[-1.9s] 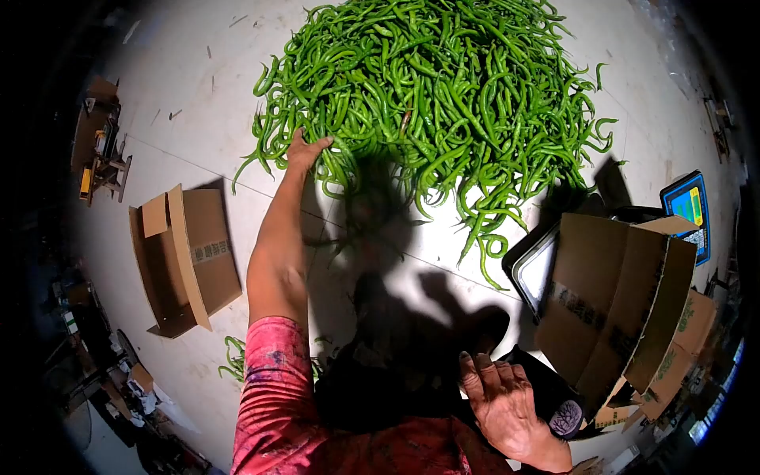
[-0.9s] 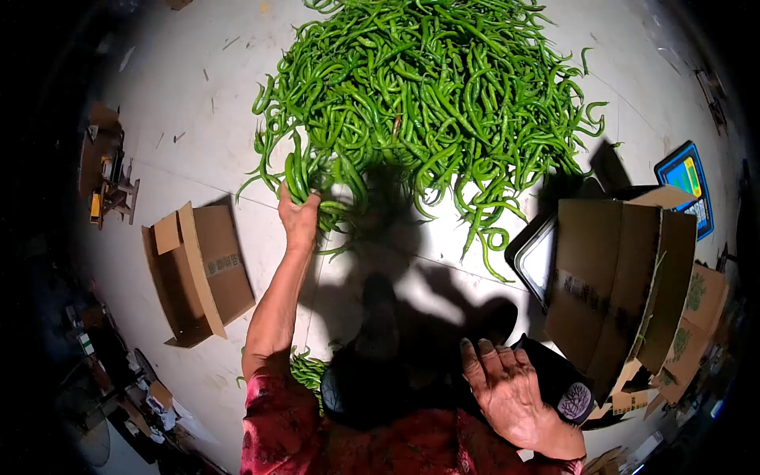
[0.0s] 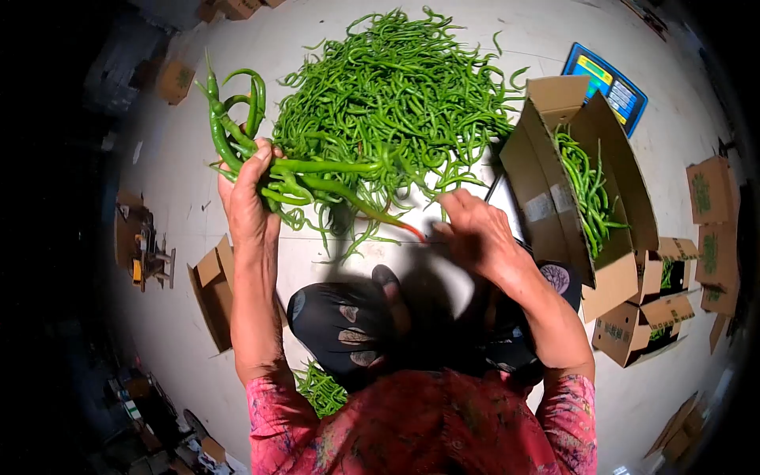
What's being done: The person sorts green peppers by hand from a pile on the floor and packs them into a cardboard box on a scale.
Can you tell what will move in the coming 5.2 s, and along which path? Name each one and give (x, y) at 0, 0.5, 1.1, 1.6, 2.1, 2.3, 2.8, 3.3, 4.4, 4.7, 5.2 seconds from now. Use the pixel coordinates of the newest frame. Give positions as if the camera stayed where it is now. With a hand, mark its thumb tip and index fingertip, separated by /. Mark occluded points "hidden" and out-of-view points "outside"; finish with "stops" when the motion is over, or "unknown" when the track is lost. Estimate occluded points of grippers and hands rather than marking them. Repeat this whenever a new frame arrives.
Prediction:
handful of green peppers: (261, 166) (302, 176) (342, 190) (343, 196) (357, 194) (358, 195) (351, 191) (320, 196) (334, 191) (302, 189) (318, 193)
small bunch of green peppers: hidden (451, 213) (497, 198) (494, 187) (510, 178) (520, 176) (594, 137) hidden hidden hidden hidden
small bunch of green peppers: hidden hidden hidden hidden hidden hidden hidden hidden (418, 174) (485, 166) (485, 178)
left hand: (265, 150)/(252, 137) (298, 162)/(272, 110) (333, 185)/(335, 141) (330, 197)/(338, 150) (339, 199)/(347, 151) (343, 201)/(353, 151) (341, 201)/(356, 153) (303, 204)/(312, 155) (310, 169)/(334, 144) (274, 172)/(286, 144) (303, 180)/(319, 146)
right hand: (446, 224)/(450, 207) (433, 228)/(427, 216) (487, 177)/(482, 178) (477, 187)/(482, 171) (516, 170)/(493, 153) (531, 172)/(502, 142) (611, 131)/(622, 115) (465, 193)/(469, 162) (484, 185)/(480, 164) (489, 158)/(475, 148) (497, 165)/(471, 138)

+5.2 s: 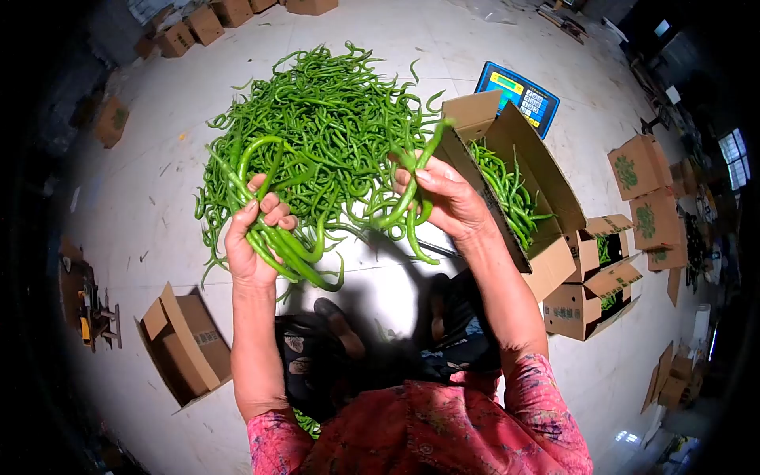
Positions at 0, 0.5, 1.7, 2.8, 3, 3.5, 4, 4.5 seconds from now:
handful of green peppers: (264, 220) (274, 220) (302, 218) (331, 227) (337, 227) (347, 218) (358, 215) (332, 234)
small bunch of green peppers: (411, 188) (426, 192) hidden hidden hidden hidden hidden hidden
left hand: (250, 208)/(262, 176) (262, 206)/(270, 178) (293, 226)/(303, 198) (328, 204)/(337, 177) (345, 202)/(339, 179) (331, 191)/(347, 179) (332, 197)/(345, 191) (286, 188)/(302, 179)
right hand: (420, 174)/(396, 156) (435, 156)/(419, 154) (439, 202)/(437, 162) (362, 224)/(359, 210) (338, 237)/(327, 229) (348, 238)/(341, 231) (374, 208)/(374, 202) (343, 265)/(342, 249)

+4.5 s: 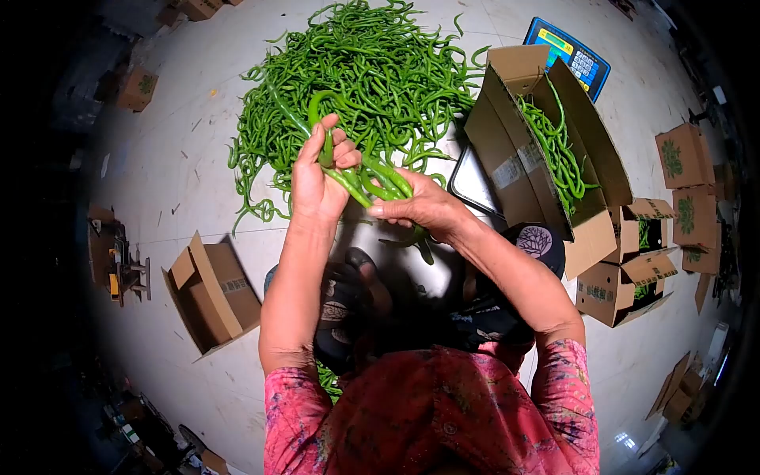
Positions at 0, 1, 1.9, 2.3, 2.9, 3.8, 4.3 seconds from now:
handful of green peppers: (362, 176) (446, 142) (465, 132) (474, 128) (433, 119) (408, 117) (407, 125)
left hand: (314, 127)/(331, 118) (357, 135)/(367, 131) (561, 79)/(542, 60) (410, 117)/(412, 109) (427, 156)/(421, 143) (381, 137)/(390, 127) (395, 159)/(398, 145)
right hand: (373, 209)/(374, 193) (432, 135)/(430, 134) (446, 134)/(433, 125) (475, 108)/(459, 100) (439, 131)/(430, 127) (426, 142)/(417, 131) (422, 135)/(409, 131)

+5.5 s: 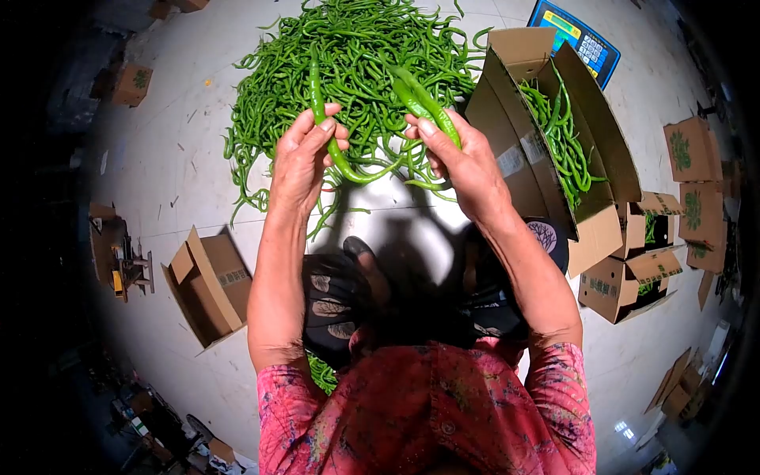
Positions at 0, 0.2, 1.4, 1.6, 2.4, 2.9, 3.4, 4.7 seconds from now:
handful of green peppers: (386, 128) (372, 132) (355, 140) (359, 135) (368, 124) (316, 116) (347, 130) (462, 131)
left hand: (330, 120)/(337, 110) (348, 122)/(364, 115) (359, 135)/(370, 112) (369, 137)/(381, 120) (381, 125)/(373, 101) (302, 92)/(311, 87) (327, 107)/(346, 98) (412, 55)/(429, 34)
right hand: (420, 127)/(409, 122) (392, 160)/(387, 141) (382, 167)/(376, 168) (379, 173)/(366, 171) (398, 154)/(396, 112) (384, 147)/(398, 102) (376, 149)/(362, 150) (403, 268)/(401, 237)

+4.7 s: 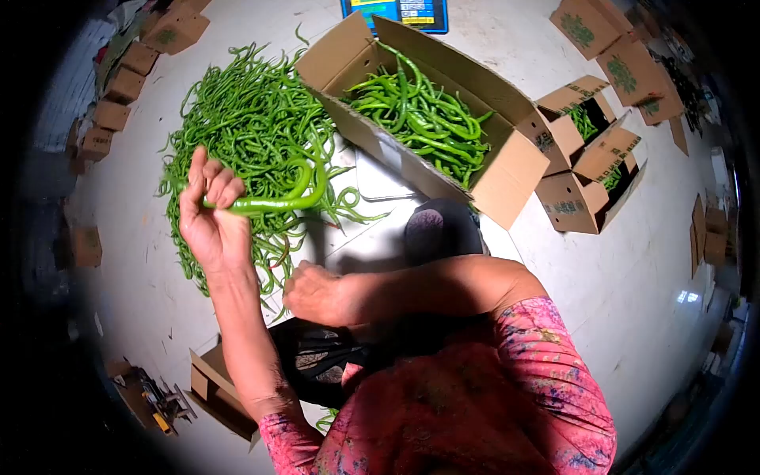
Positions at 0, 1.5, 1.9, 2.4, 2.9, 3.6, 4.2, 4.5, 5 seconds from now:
handful of green peppers: (271, 197) (476, 136) (477, 154) hidden hidden hidden hidden hidden hidden
left hand: (194, 180)/(201, 147) (452, 135)/(472, 120) (459, 131)/(463, 133) (472, 136)/(485, 106) (405, 159)/(411, 153) (400, 181)/(406, 163) (374, 248)/(376, 220) (340, 243)/(348, 222) (267, 257)/(266, 250)
right hand: (320, 316)/(301, 294) (317, 331)/(322, 321) (348, 342)/(343, 337) (345, 344)/(327, 328) (322, 342)/(301, 310) (318, 340)/(302, 315) (310, 334)/(305, 309) (316, 331)/(307, 316) (315, 325)/(300, 308)

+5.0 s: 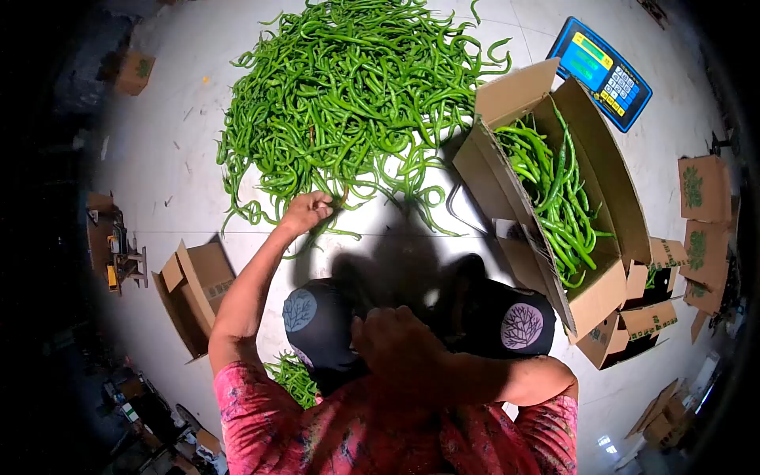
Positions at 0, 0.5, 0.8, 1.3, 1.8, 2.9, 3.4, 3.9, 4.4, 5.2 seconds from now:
handful of green peppers: hidden hidden hidden (372, 73) (363, 87) (234, 146) (223, 203) (239, 250) (249, 238) (314, 240)
long green pepper: hidden hidden hidden hidden hidden hidden (315, 137) (361, 213) (411, 241) (428, 216)
left hand: (326, 211)/(328, 201) (345, 118)/(355, 103) (358, 87)/(367, 72) (374, 82)/(378, 79) (365, 93)/(369, 90) (221, 132)/(224, 118) (163, 185)/(172, 169) (181, 228)/(198, 207) (217, 214)/(228, 197) (333, 233)/(336, 213)
right hand: (372, 352)/(363, 324) (369, 334)/(365, 298) (377, 315)/(370, 281) (388, 280)/(383, 244) (386, 285)/(382, 248) (387, 311)/(376, 281) (417, 258)/(421, 220) (444, 226)/(465, 170) (411, 261)/(416, 248) (403, 251)/(416, 239)

